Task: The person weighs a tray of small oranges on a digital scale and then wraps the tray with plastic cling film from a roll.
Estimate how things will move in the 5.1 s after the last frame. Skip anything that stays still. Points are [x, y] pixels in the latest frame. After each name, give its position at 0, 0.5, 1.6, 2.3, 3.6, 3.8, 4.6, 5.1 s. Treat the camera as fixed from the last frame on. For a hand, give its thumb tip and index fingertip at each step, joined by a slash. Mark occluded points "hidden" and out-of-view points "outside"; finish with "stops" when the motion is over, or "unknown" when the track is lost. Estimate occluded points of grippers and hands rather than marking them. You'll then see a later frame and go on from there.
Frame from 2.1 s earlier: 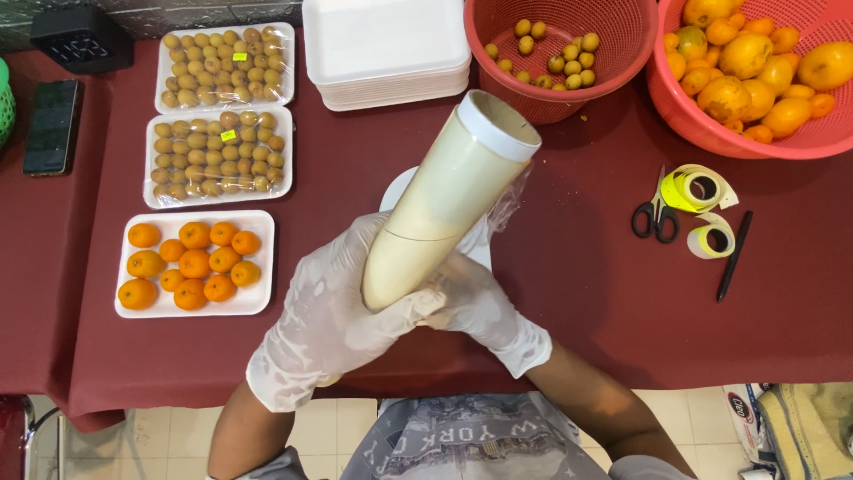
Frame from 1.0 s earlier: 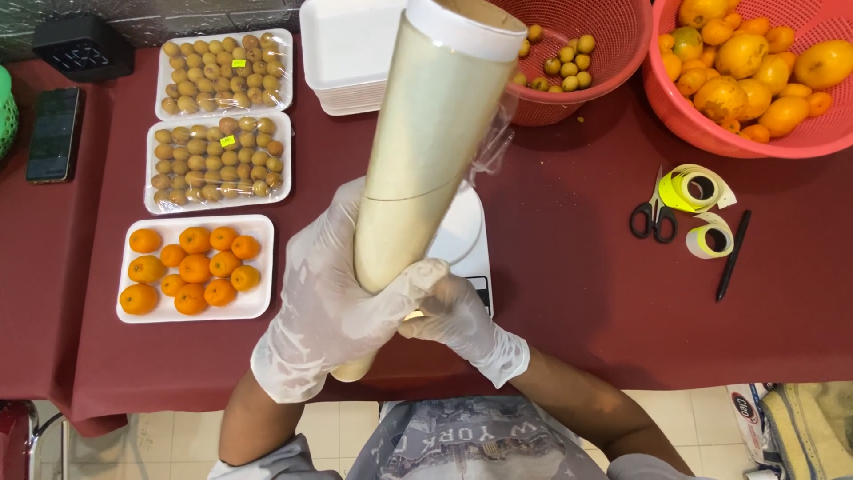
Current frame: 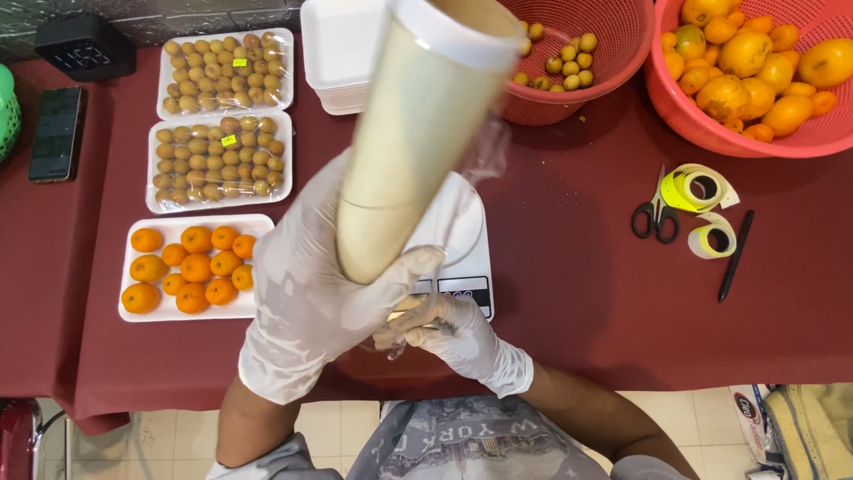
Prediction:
roll of cling film: [386, 211] [437, 258] [389, 238] [445, 243] [407, 193] [432, 202] [456, 187] [433, 151]
left hand: [430, 255]/[356, 150] [469, 315]/[409, 202] [429, 261]/[373, 181] [478, 298]/[440, 180] [428, 242]/[417, 141] [446, 248]/[442, 139] [484, 237]/[466, 109] [455, 223]/[417, 77]
right hand: [399, 337]/[389, 332] [519, 316]/[519, 213] [559, 233]/[541, 219] [498, 300]/[510, 161] [503, 255]/[464, 229] [510, 257]/[473, 221] [429, 286]/[413, 268] [433, 289]/[399, 266]

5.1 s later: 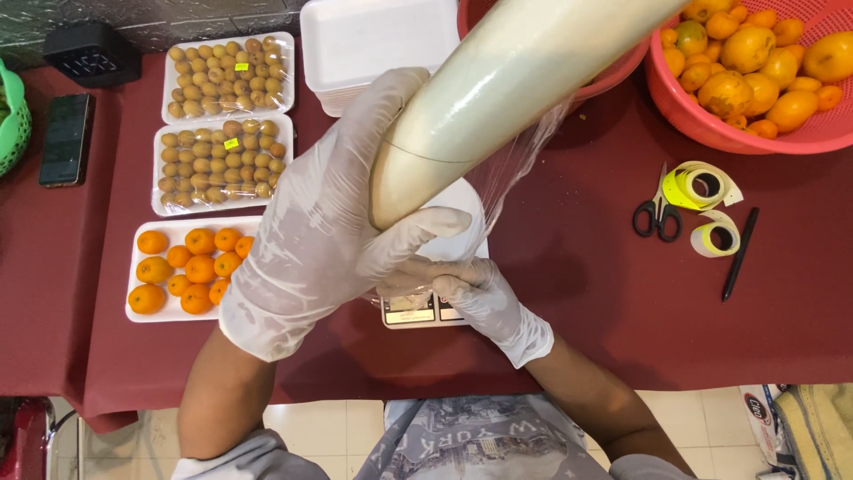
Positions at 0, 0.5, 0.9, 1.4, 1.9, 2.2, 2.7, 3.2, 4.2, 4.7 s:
roll of cling film: [426, 149] [458, 197] [465, 207] [414, 191] [399, 208] [370, 197] [385, 239] [362, 233] [354, 228] [344, 227]
left hand: [449, 220]/[410, 77] [475, 251]/[444, 126] [492, 262]/[458, 143] [428, 233]/[419, 174] [413, 227]/[408, 215] [399, 212]/[380, 196] [386, 240]/[404, 219] [383, 240]/[380, 234] [374, 238]/[377, 228] [365, 229]/[362, 229]
right hand: [432, 287]/[399, 264] [438, 311]/[414, 264] [488, 286]/[457, 194] [523, 240]/[497, 157] [522, 244]/[493, 185] [528, 250]/[503, 191] [543, 225]/[511, 181] [543, 214]/[508, 175] [546, 193]/[512, 162] [554, 186]/[522, 155]

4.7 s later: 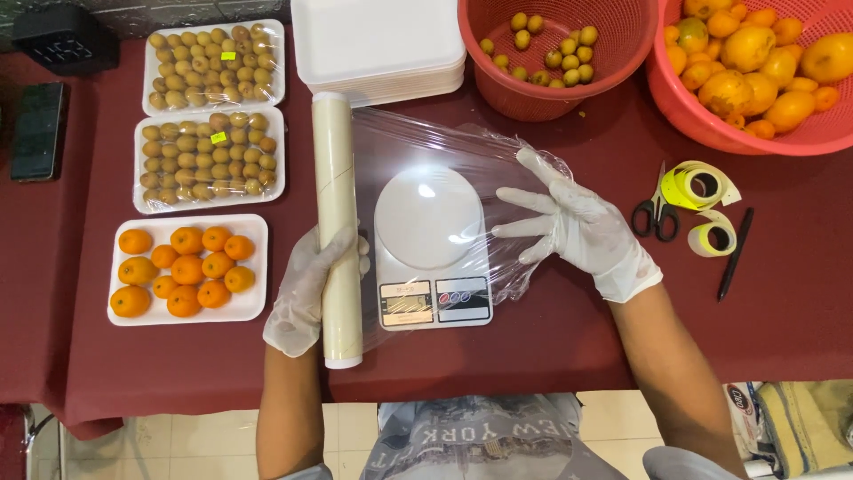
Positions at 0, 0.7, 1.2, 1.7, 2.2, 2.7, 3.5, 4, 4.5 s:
roll of cling film: [337, 229] [335, 232] [339, 240] [342, 243] [344, 249] [344, 254] [343, 249] [341, 250] [325, 258]
left hand: [360, 232]/[356, 231] [351, 233]/[347, 229] [350, 225]/[339, 225] [355, 238]/[331, 229] [363, 240]/[334, 229] [365, 246]/[330, 232] [363, 245]/[328, 226] [355, 247]/[319, 227] [339, 256]/[307, 235]
right hand: [554, 188]/[521, 156] [562, 188]/[531, 160] [553, 196]/[524, 175] [543, 196]/[518, 179] [532, 200]/[513, 184] [531, 207]/[519, 187] [530, 222]/[534, 188] [527, 225]/[532, 190] [536, 217]/[541, 185]

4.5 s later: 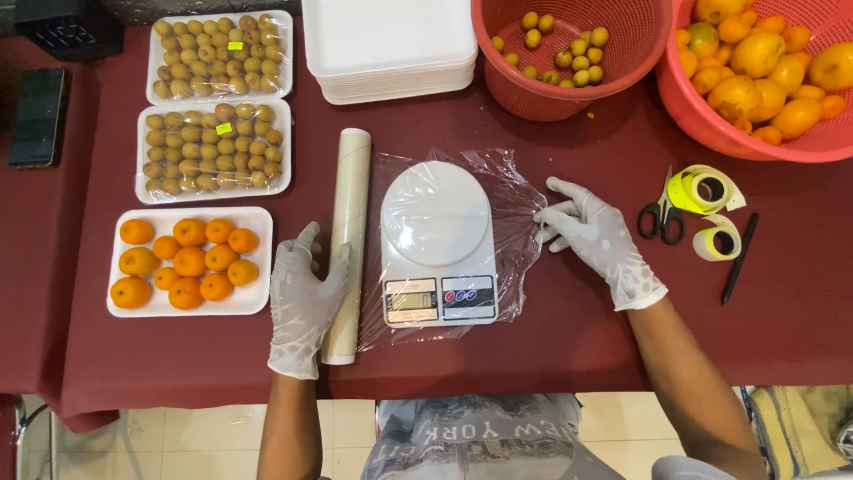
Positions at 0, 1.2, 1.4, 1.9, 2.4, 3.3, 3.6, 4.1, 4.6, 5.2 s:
white foam tray of small oranges: [191, 261] [191, 261] [191, 262] [193, 263] [188, 267] [370, 200] [419, 213] [437, 220] stops
left hand: [346, 251]/[313, 229] [75, 285]/[105, 308] [79, 282]/[105, 277] [89, 272]/[127, 284] [70, 290]/[111, 293] [242, 219]/[266, 218] [308, 217]/[327, 227] [337, 224]/[353, 238] [340, 234]/[347, 254] [308, 225]/[320, 224]
right hand: [543, 217]/[549, 185] [274, 245]/[286, 208] [269, 246]/[279, 212] [268, 248]/[265, 232] [262, 245]/[262, 217] [458, 179]/[450, 147] [512, 194]/[503, 171] [528, 203]/[520, 181] [528, 203]/[519, 182] [549, 192]/[549, 173]

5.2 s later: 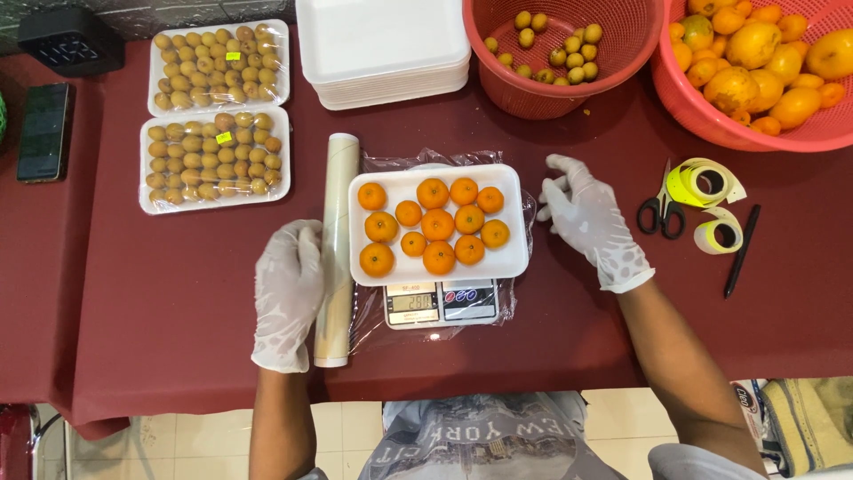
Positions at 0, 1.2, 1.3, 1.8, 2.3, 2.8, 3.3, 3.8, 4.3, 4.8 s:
roll of cling film: [337, 248] [333, 248] [329, 247] [325, 247] [312, 250] [306, 250] [280, 253] [259, 257] [253, 262] [217, 267]
left hand: [306, 228]/[318, 227] [333, 233]/[324, 238] [329, 233]/[321, 238] [328, 231]/[323, 241] [332, 235]/[324, 242] [313, 241]/[312, 240] [309, 243]/[301, 252] [282, 248]/[276, 254] [265, 250]/[269, 256] [247, 256]/[244, 268]
right hand: [545, 189]/[545, 169] [525, 188]/[513, 178] stops

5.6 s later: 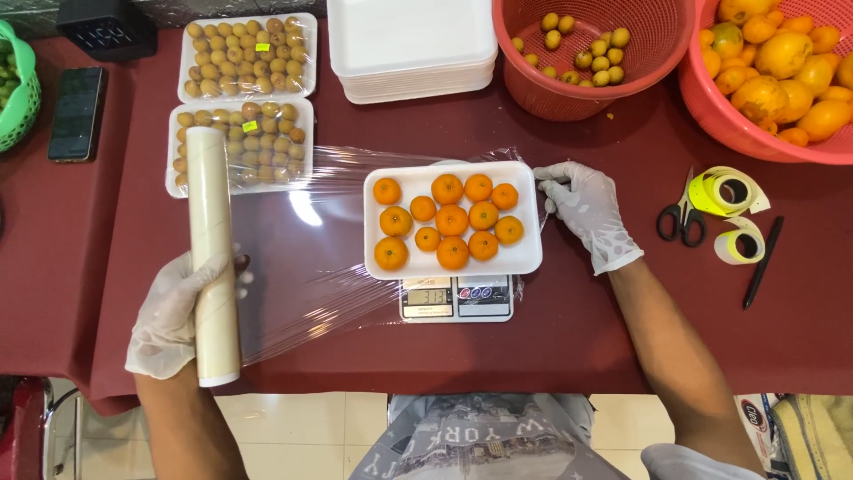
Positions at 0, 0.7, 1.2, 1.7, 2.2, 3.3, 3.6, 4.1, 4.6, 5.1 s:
roll of cling film: [212, 255] [191, 255] [169, 259] [137, 256] [121, 269] [102, 233] [234, 187] [517, 192] [549, 203] [547, 204]
left hand: [228, 250]/[241, 251] [200, 253]/[220, 261] [123, 321]/[171, 266] [127, 240]/[168, 245] [148, 261]/[145, 266] [85, 218]/[126, 229] [215, 152]/[266, 171] [557, 183]/[520, 157] [600, 195]/[524, 154] [598, 223]/[533, 169]
right hand: [548, 186]/[534, 176] [546, 188]/[534, 177] [547, 187]/[535, 177] [547, 187]/[534, 177] [547, 187]/[534, 178] [548, 187]/[534, 175] [544, 184]/[532, 172] [545, 184]/[534, 174] [549, 170]/[543, 159] [549, 176]/[538, 176]

